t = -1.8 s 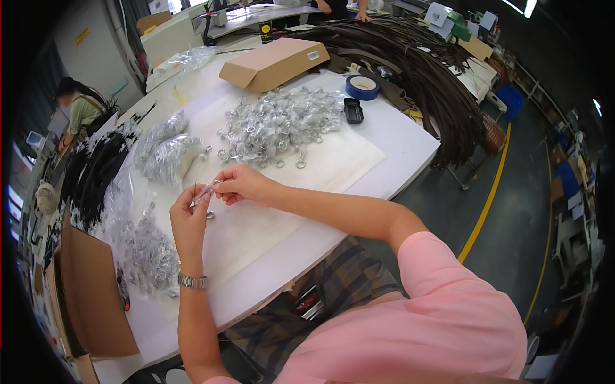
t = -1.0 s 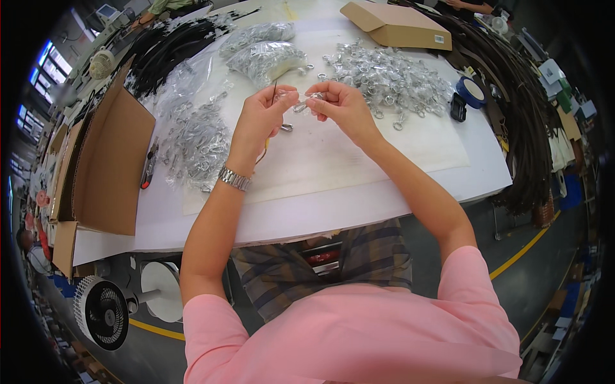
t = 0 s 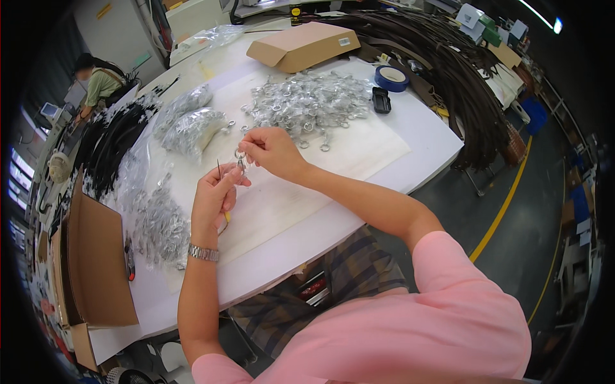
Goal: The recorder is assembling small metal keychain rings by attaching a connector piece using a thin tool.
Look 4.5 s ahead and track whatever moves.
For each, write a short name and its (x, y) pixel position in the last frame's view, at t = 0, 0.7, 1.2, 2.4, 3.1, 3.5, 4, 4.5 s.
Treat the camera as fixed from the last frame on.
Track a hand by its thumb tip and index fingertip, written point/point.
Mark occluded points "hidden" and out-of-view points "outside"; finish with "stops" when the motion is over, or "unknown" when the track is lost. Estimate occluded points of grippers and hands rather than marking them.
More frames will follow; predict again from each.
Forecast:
thin awl with yellow handle: (222, 182) (221, 178) (221, 178) (215, 179) (219, 168) (214, 173) stops
metal snap hook with plastic sleeve: (240, 160) (235, 158) (230, 162) (227, 166) (246, 162) (238, 163) (235, 163) (232, 160)
left hand: (237, 168)/(240, 170) (236, 167)/(241, 169) (235, 166)/(240, 170) (230, 164)/(235, 166) (237, 160)/(241, 162) (231, 163)/(233, 163) (229, 163)/(230, 163) (226, 162)/(227, 161)
right hand: (242, 145)/(244, 150) (236, 147)/(236, 159) (237, 154)/(235, 166) (255, 127)/(245, 135) (254, 134)/(252, 140) (252, 139)/(249, 145) (250, 137)/(247, 146) (248, 142)/(241, 146)

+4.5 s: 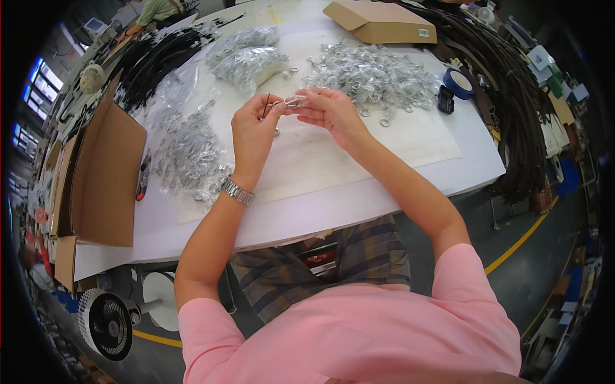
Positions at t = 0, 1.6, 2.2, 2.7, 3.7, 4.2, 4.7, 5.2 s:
thin awl with yellow handle: (264, 109) (249, 110) (257, 115) (249, 117) (267, 113) (226, 117) (274, 124) (258, 134)
metal snap hook with plastic sleeve: (287, 104) (280, 104) (274, 108) (271, 110) (286, 115) (269, 108) (293, 109) (291, 101)
left hand: (283, 104)/(283, 103) (265, 99)/(271, 104) (278, 107)/(279, 111) (260, 103)/(267, 101) (285, 115)/(290, 112) (245, 109)/(250, 107) (293, 115)/(303, 102) (272, 103)/(286, 95)
right hand: (310, 91)/(300, 93) (285, 105)/(280, 111) (280, 119)/(278, 130) (286, 117)/(285, 128) (292, 118)/(287, 126) (289, 110)/(284, 118) (300, 106)/(298, 115) (301, 100)/(297, 105)

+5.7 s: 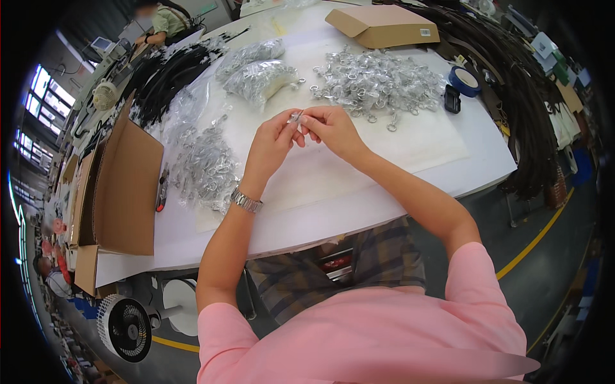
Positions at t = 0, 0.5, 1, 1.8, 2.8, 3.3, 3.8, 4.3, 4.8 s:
thin awl with yellow handle: (293, 122) (237, 100) (211, 96) hidden (273, 121) (266, 121) (273, 124) (284, 133) (288, 125)
metal snap hook with plastic sleeve: hidden (245, 190) (251, 181) (261, 166) (291, 114) (294, 116) (303, 116) (305, 115) (311, 115)
left hand: (297, 122)/(305, 112) (246, 100)/(255, 98) (216, 96)/(226, 95) unknown
right hand: (304, 119)/(300, 127) (335, 87)/(332, 81) (252, 191)/(253, 179) (273, 165)/(272, 155) (304, 113)/(302, 108) (308, 110)/(306, 111) (310, 103)/(307, 107) (309, 103)/(307, 107) (318, 97)/(309, 101)

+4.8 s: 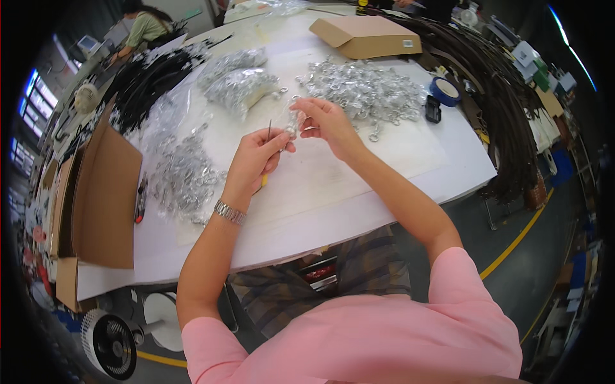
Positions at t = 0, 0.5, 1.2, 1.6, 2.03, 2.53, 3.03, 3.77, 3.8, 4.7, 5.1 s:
thin awl with yellow handle: (268, 139) (261, 137) (251, 130) (260, 135) (258, 136) (251, 141) (252, 140) (257, 145) (257, 145) (272, 135) (266, 129)
metal snap hook with plastic sleeve: (292, 129) (282, 129) (278, 128) (284, 125) (281, 128) (274, 146) (262, 129) (271, 138) (271, 137) (275, 132) (289, 112)
left hand: (287, 135)/(292, 137) (283, 136)/(283, 132) (273, 124)/(276, 125) (278, 126)/(278, 131) (281, 127)/(281, 137) (270, 131)/(275, 132) (270, 128)/(271, 129) (264, 137)/(277, 128) (266, 139)/(278, 130) (269, 135)/(275, 125) (274, 125)/(284, 122)
right hand: (298, 110)/(290, 114) (297, 112)/(285, 118) (304, 108)/(290, 113) (299, 111)/(286, 115) (289, 119)/(279, 124) (278, 137)/(275, 145) (273, 143)/(272, 141) (283, 139)/(284, 148) (282, 139)/(284, 148) (281, 135)/(280, 147) (296, 113)/(289, 116)

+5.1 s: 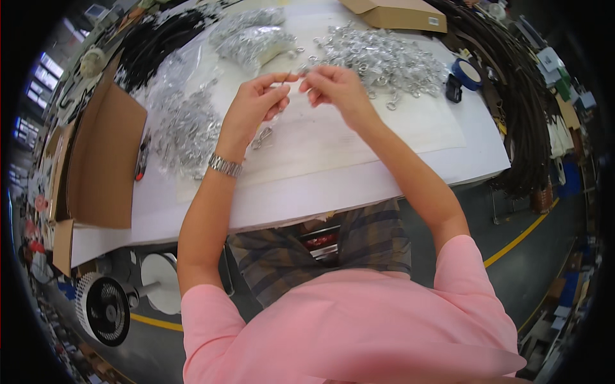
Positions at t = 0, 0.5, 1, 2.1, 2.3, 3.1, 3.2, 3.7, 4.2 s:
thin awl with yellow handle: (279, 89) (227, 75) (225, 72) (275, 93) (280, 94) (280, 101) (278, 102) (268, 99) (265, 93)
metal snap hook with plastic sleeve: (262, 137) (262, 137) (256, 139) (295, 108) (300, 110) (302, 98) (299, 99) (285, 90) (290, 88)
left hand: (287, 85)/(297, 83) (237, 72)/(244, 68) (233, 69)/(243, 66) (290, 95)/(283, 106) (291, 96)/(285, 101) (300, 98)/(303, 105) (300, 102)/(302, 107) (294, 95)/(295, 94) (285, 88)/(289, 87)
right hand: (311, 75)/(304, 78) (278, 120)/(277, 112) (273, 139)/(267, 135) (293, 109)/(292, 114) (295, 104)/(292, 113) (307, 78)/(294, 89) (306, 76)/(292, 87) (319, 71)/(307, 74) (318, 71)/(303, 75)

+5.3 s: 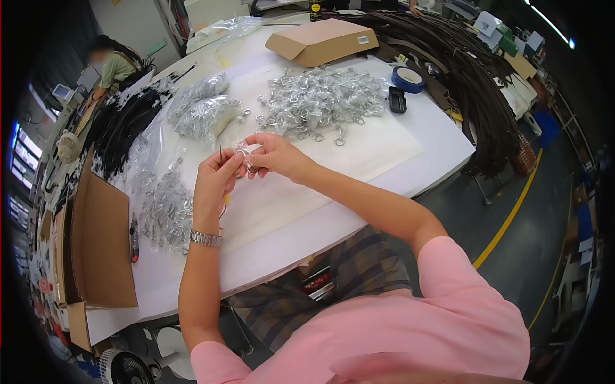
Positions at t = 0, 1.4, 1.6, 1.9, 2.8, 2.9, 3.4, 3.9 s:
thin awl with yellow handle: (222, 163) (224, 180) (234, 167) (235, 161) (187, 165) (179, 154) (164, 155) (190, 152)
bare metal snap hook: (251, 174) hidden hidden hidden (232, 179) (236, 171) (243, 168) hidden
metal snap hook with plastic sleeve: hidden hidden hidden hidden (211, 204) (211, 204) (206, 207) (223, 177)
left hand: (239, 153)/(243, 155) (233, 164)/(247, 153) (243, 162)/(254, 151) (239, 157)/(246, 147) (189, 150)/(196, 146) (181, 144)/(188, 139) (173, 148)/(178, 142) (199, 145)/(205, 143)
right hand: (246, 153)/(242, 144) (250, 167)/(254, 175) (250, 159)/(255, 168) (248, 155)/(253, 165) (244, 172)/(241, 165) (251, 177)/(247, 172) (219, 207)/(220, 194) (235, 181)/(233, 175)

